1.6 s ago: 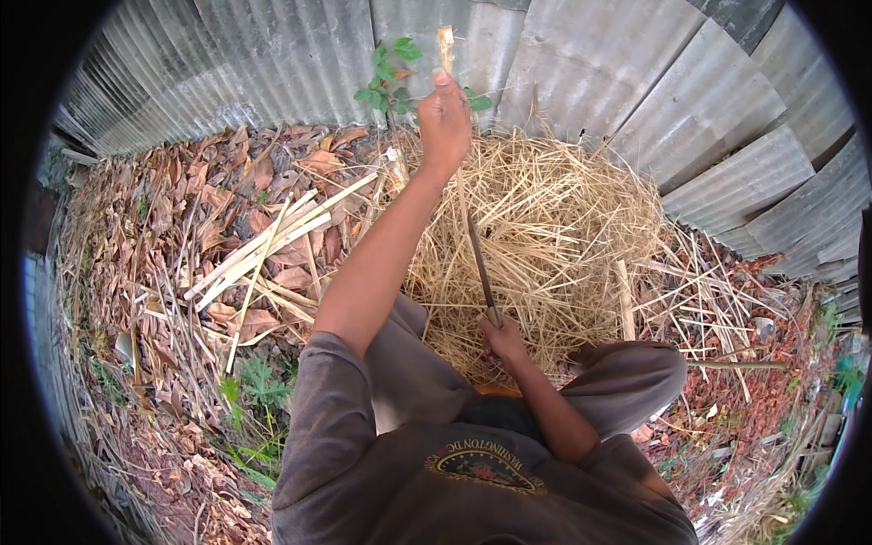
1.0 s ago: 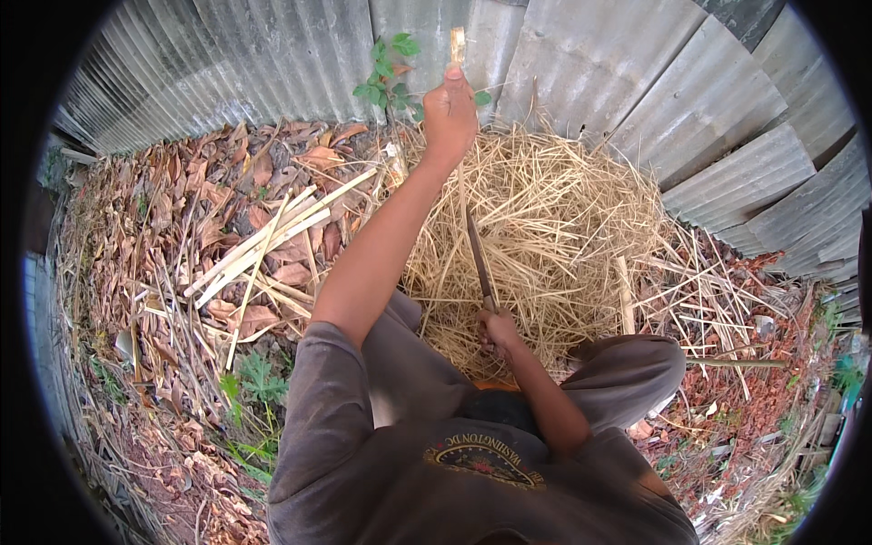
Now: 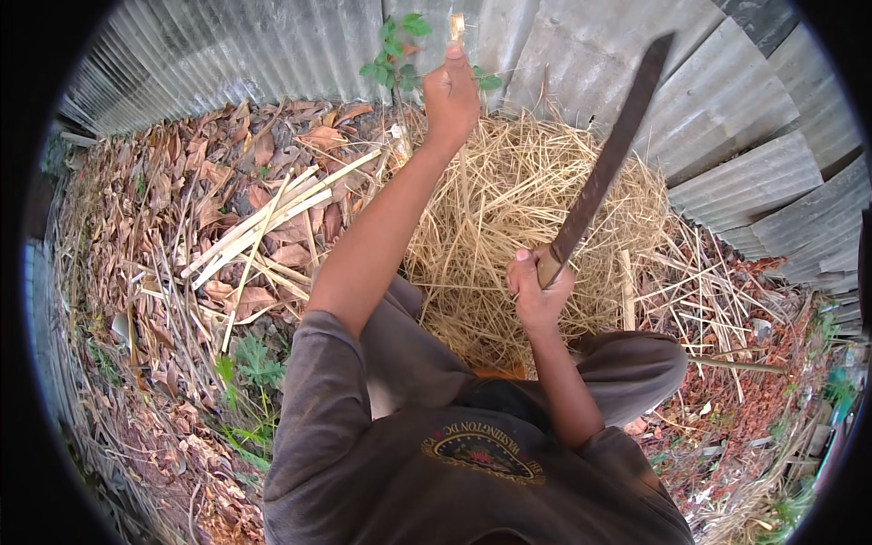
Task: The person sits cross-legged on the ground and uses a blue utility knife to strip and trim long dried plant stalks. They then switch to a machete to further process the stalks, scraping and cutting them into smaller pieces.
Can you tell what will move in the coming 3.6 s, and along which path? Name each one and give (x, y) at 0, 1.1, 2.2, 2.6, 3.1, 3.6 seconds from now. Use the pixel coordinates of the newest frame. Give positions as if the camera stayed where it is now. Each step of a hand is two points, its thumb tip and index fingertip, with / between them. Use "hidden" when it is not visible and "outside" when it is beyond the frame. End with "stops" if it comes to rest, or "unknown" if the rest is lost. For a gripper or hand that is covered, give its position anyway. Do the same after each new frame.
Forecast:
long dark machete: (608, 163) (549, 218) (483, 259) (493, 245) (525, 189) (494, 243)
long pale bamboo strip: (462, 161) hidden (459, 161) (472, 156) (478, 32) (480, 141)
right hand: (514, 257)/(520, 269) (496, 275)/(498, 287) (484, 307)/(487, 314) (483, 282)/(488, 303) (548, 248)/(555, 262) (488, 286)/(491, 293)

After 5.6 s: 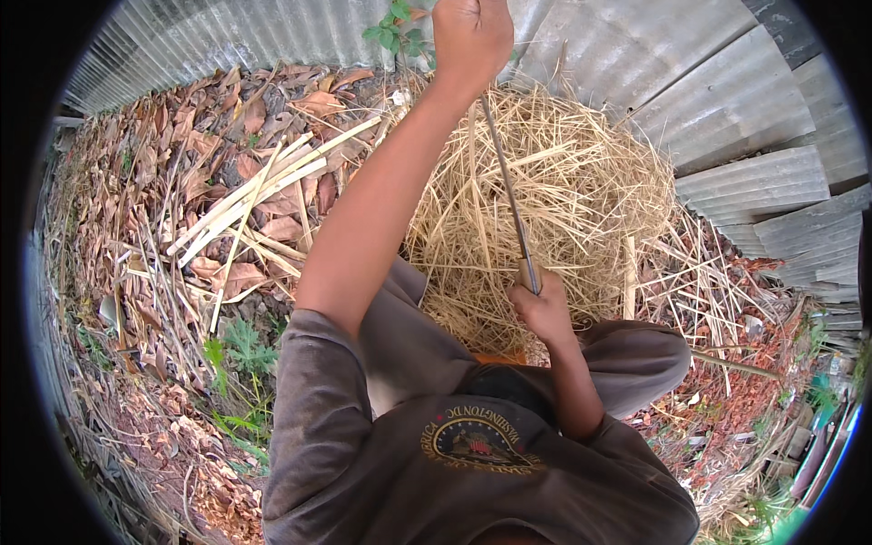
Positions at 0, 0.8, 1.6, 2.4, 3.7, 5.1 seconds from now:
long dark machete: (512, 202) (543, 190) (493, 195) (532, 247) (472, 214) (469, 234)
long pale bamboo strip: (473, 136) (456, 122) (450, 118) (431, 131) (456, 121) outside
left hand: outside/(474, 22) outside/(444, 15) outside/(430, 17) outside outside/(450, 30) outside/(463, 20)
right hand: (514, 287)/(524, 294) (522, 265)/(531, 269) (492, 263)/(500, 268) (526, 298)/(536, 306) (465, 262)/(468, 267) (470, 259)/(470, 261)

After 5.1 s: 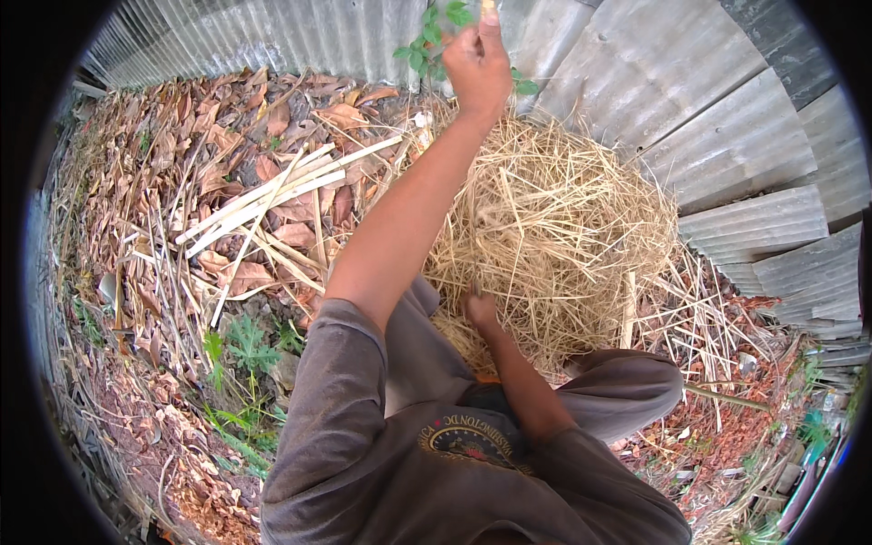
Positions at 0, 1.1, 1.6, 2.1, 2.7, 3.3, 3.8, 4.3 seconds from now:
long dark machete: (474, 259) (617, 155) (486, 253) (543, 176) (500, 254) (501, 219) (499, 261) (521, 180)
long pale bamboo strip: (488, 11) (464, 155) (479, 154) (473, 158) (467, 135) (429, 120) (399, 109) (448, 150)
left hand: (489, 17)/(492, 57) (467, 23)/(470, 63) (500, 30)/(499, 67) (498, 49)/(496, 85) (451, 9)/(460, 53) outside/(392, 43) outside/(349, 42) (421, 30)/(442, 76)
right hand: (473, 283)/(474, 284) (531, 255)/(545, 256) (490, 287)/(494, 294) (506, 264)/(514, 265) (506, 292)/(514, 301) (483, 301)/(486, 304) (492, 315)/(500, 318) (488, 260)/(494, 273)

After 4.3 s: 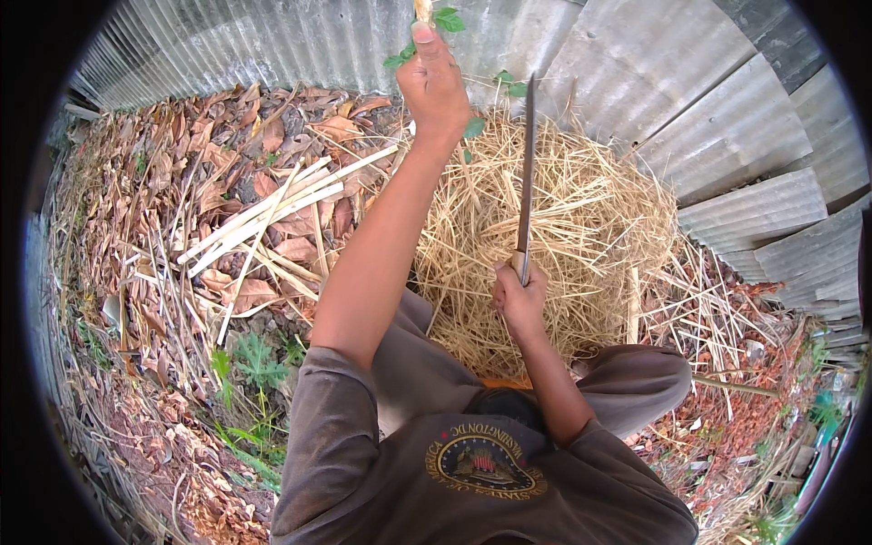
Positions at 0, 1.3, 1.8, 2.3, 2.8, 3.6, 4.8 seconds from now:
long dark machete: (527, 184) (457, 187) (481, 240) (498, 186) (484, 230) (498, 221) (480, 244)
long pale bamboo strip: (454, 157) (470, 121) (463, 132) (392, 18) (415, 16) (448, 14) (437, 14)
left hand: (421, 35)/(444, 81) (386, 27)/(413, 76) (396, 29)/(422, 79) (391, 38)/(420, 82) (416, 33)/(435, 77) (450, 27)/(459, 76) (452, 32)/(456, 84)
right hand: (497, 266)/(504, 278) (460, 271)/(464, 279) (480, 278)/(487, 277) (491, 252)/(495, 251) (477, 280)/(478, 283) (493, 270)/(494, 271) (472, 286)/(473, 290)

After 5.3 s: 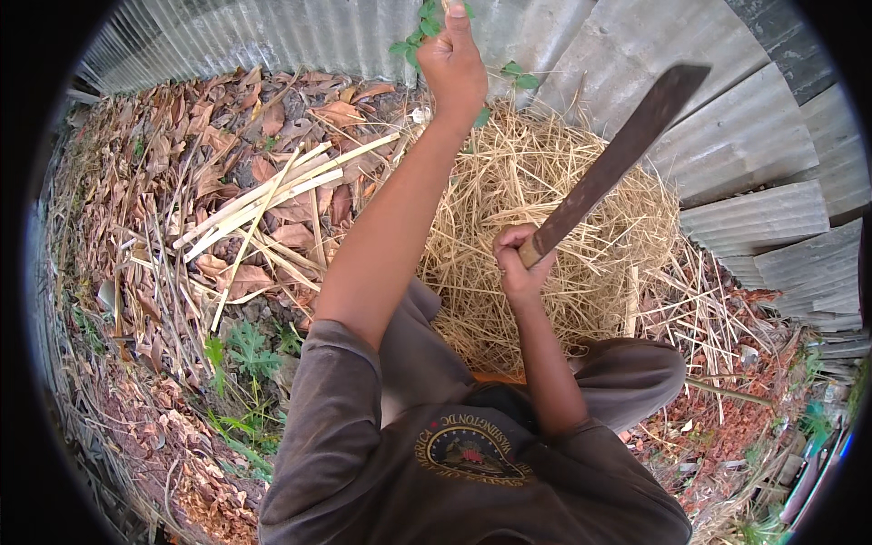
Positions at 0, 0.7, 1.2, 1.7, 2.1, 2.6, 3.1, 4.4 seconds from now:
long dark machete: (609, 166) (566, 176) (510, 266) (715, 362) (636, 423) hidden hidden (615, 435)
long pale bamboo strip: (451, 7) (447, 2) (380, 126) (334, 156) (381, 137) (546, 175) (672, 226) (674, 267)
left hand: (448, 13)/(467, 55) (460, 12)/(461, 65) (198, 27)/(243, 61) unknown
right hand: (495, 252)/(497, 246) (493, 251)/(490, 252) (508, 316)/(515, 317) (654, 412)/(655, 410) (618, 429)/(618, 429) (591, 450)/(597, 451) (544, 446)/(548, 448) (683, 251)/(662, 259)

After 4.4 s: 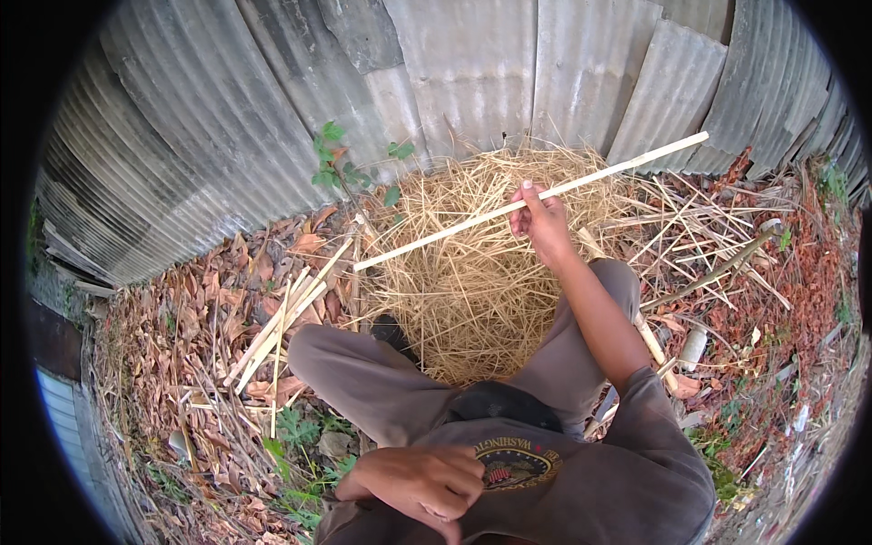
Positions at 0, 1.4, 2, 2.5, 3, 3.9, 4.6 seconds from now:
long pale bamboo strip: (534, 199) (553, 196) (558, 200) (530, 212) (464, 216) (452, 250) (460, 265)
blue utility knife: hidden hidden hidden hidden hidden (578, 393) (523, 148)
left hand: (458, 535)/(451, 508) (380, 416)/(401, 389) (384, 366)/(393, 324) (396, 357)/(375, 307) (419, 331)/(422, 348) (430, 344)/(448, 375) (410, 391)/(422, 393)
right hand: (529, 183)/(519, 201) (541, 183)/(527, 201) (539, 183)/(527, 201) (523, 193)/(513, 215) (562, 295)/(551, 296) (564, 404)/(573, 400) (492, 141)/(486, 158)

